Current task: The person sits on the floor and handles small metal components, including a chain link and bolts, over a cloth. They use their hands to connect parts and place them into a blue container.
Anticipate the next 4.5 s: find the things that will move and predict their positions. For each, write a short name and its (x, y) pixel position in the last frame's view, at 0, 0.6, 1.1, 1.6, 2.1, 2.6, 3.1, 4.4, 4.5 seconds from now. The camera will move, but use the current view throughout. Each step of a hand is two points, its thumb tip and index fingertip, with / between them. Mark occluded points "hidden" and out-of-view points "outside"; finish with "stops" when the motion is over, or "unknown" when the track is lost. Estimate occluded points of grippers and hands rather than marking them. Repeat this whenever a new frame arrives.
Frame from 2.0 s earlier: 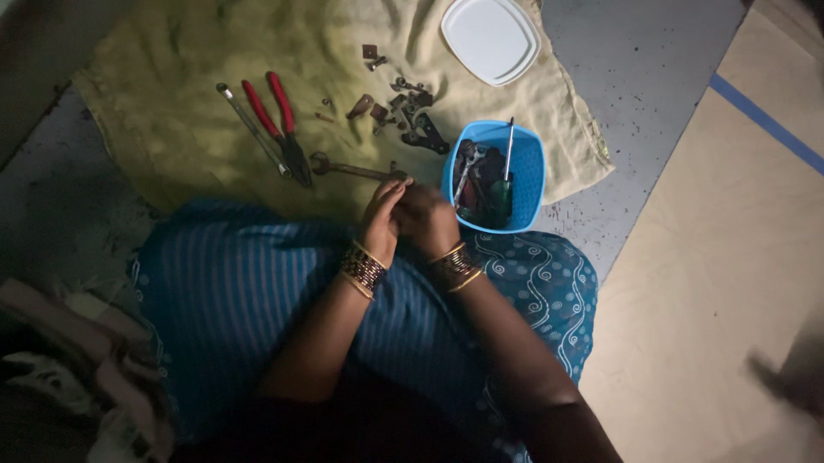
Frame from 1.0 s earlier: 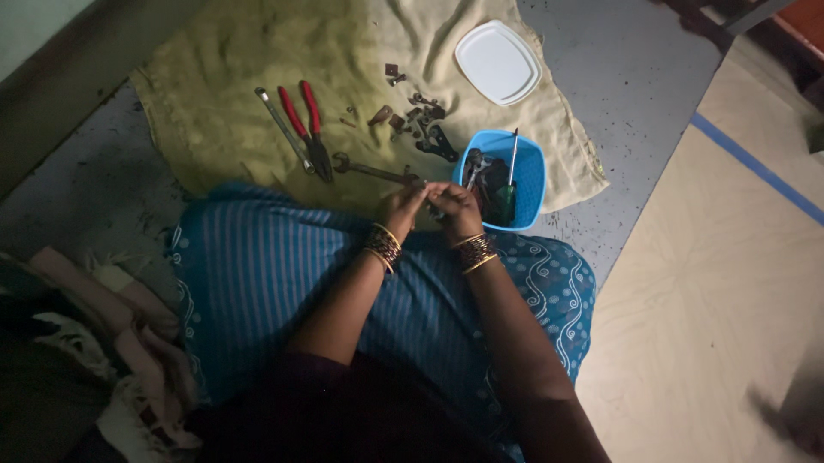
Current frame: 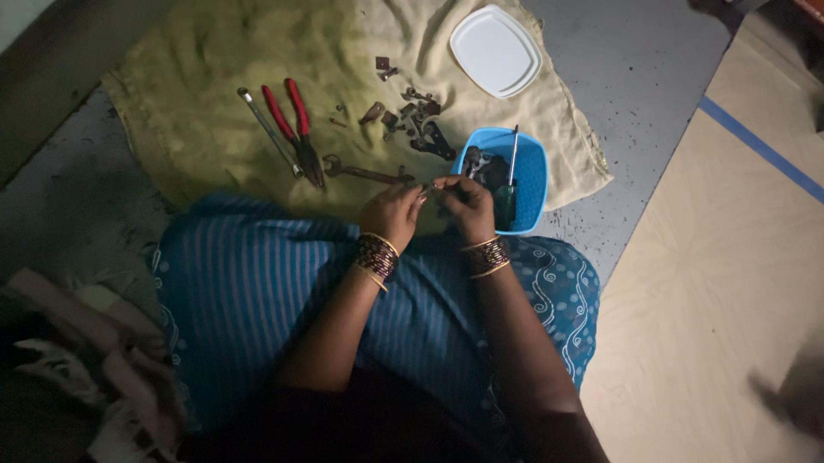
right hand: (440, 194)/(439, 183) (438, 192)/(436, 194) (431, 197)/(431, 189) (431, 194)/(430, 185) (434, 196)/(433, 183) (438, 199)/(433, 182) (439, 194)/(437, 182) (477, 177)/(446, 181) (481, 176)/(446, 182)

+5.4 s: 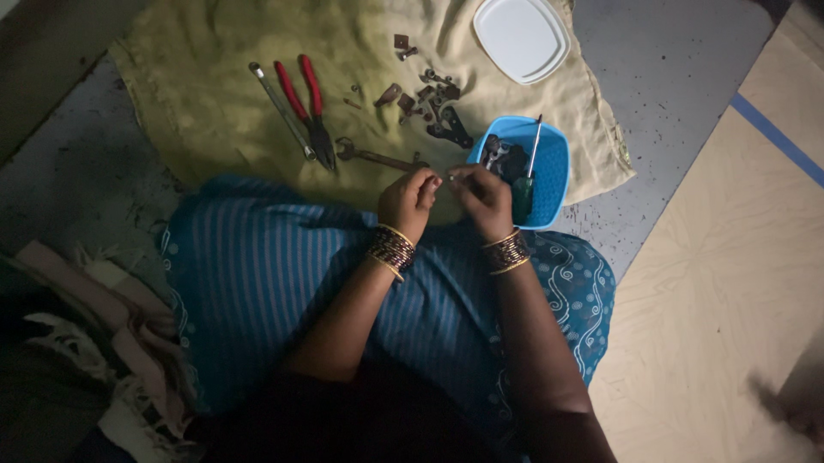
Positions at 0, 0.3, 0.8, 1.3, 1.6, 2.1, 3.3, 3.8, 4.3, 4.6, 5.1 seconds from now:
right hand: (455, 187)/(454, 176) (458, 179)/(455, 187) (462, 187)/(458, 176) (463, 178)/(462, 171) (459, 177)/(460, 172) (473, 170)/(467, 173) (457, 180)/(460, 169) (463, 174)/(454, 177) (459, 172)/(455, 183) (455, 192)/(452, 175) (453, 197)/(455, 182)

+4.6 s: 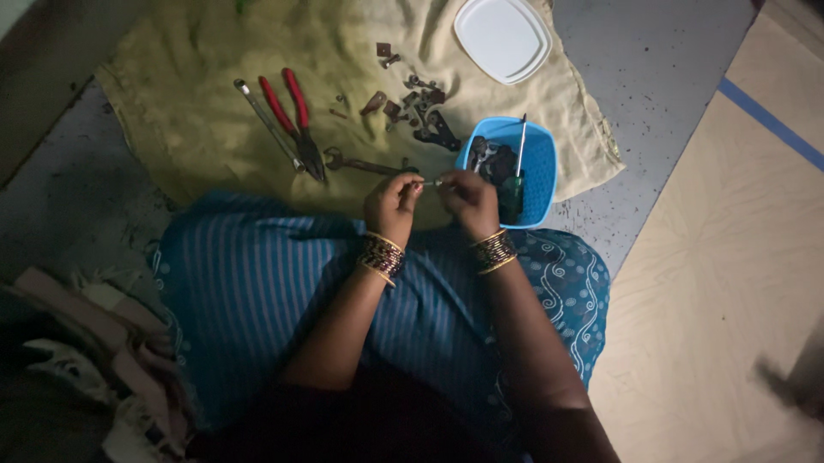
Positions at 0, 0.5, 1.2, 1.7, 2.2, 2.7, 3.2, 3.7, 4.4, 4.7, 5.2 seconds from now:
small metal bolt with nut: (430, 183) (429, 184) (428, 184) (427, 184) (406, 173) (426, 180) stops
left hand: (417, 184)/(418, 178) (416, 184)/(417, 179) (415, 185)/(417, 179) (414, 185)/(414, 179) (394, 175)/(403, 177) (414, 184)/(416, 183) (414, 183)/(417, 182) (421, 190)/(420, 186) (419, 189)/(419, 185) stops
right hand: (446, 196)/(442, 179) (443, 201)/(444, 186) (445, 204)/(444, 176) (443, 202)/(440, 175) (524, 178)/(520, 145) (438, 191)/(439, 179) (452, 181)/(444, 177) (445, 187)/(437, 188) (437, 182)/(433, 194) (434, 192)/(433, 187) (449, 174)/(442, 176)

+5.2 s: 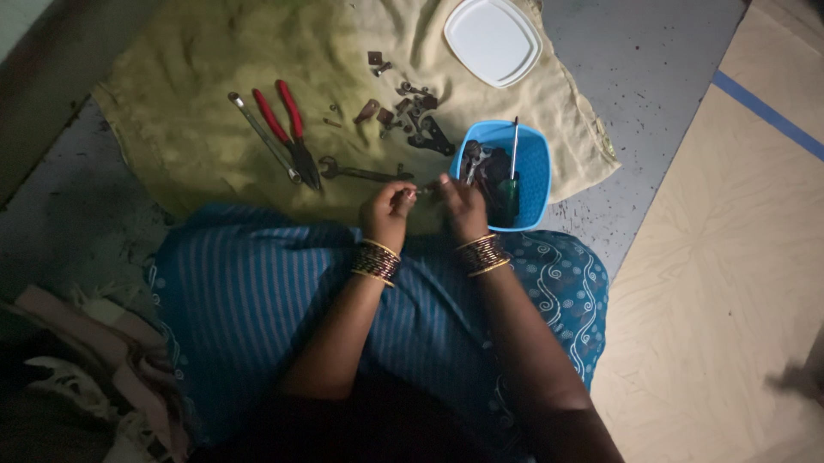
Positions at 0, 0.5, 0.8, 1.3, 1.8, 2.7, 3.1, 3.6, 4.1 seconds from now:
left hand: (409, 193)/(412, 188) (406, 192)/(405, 185) (415, 194)/(415, 184) (416, 196)/(416, 189) (415, 192)/(416, 185) (417, 192)/(418, 185) (416, 193)/(416, 185) (429, 198)/(426, 185) (427, 198)/(424, 186)
right hand: (444, 180)/(438, 181) (450, 187)/(497, 142) (428, 198)/(430, 187) (437, 189)/(431, 195) (437, 202)/(434, 185) (445, 189)/(436, 185) (438, 190)/(438, 187) stops

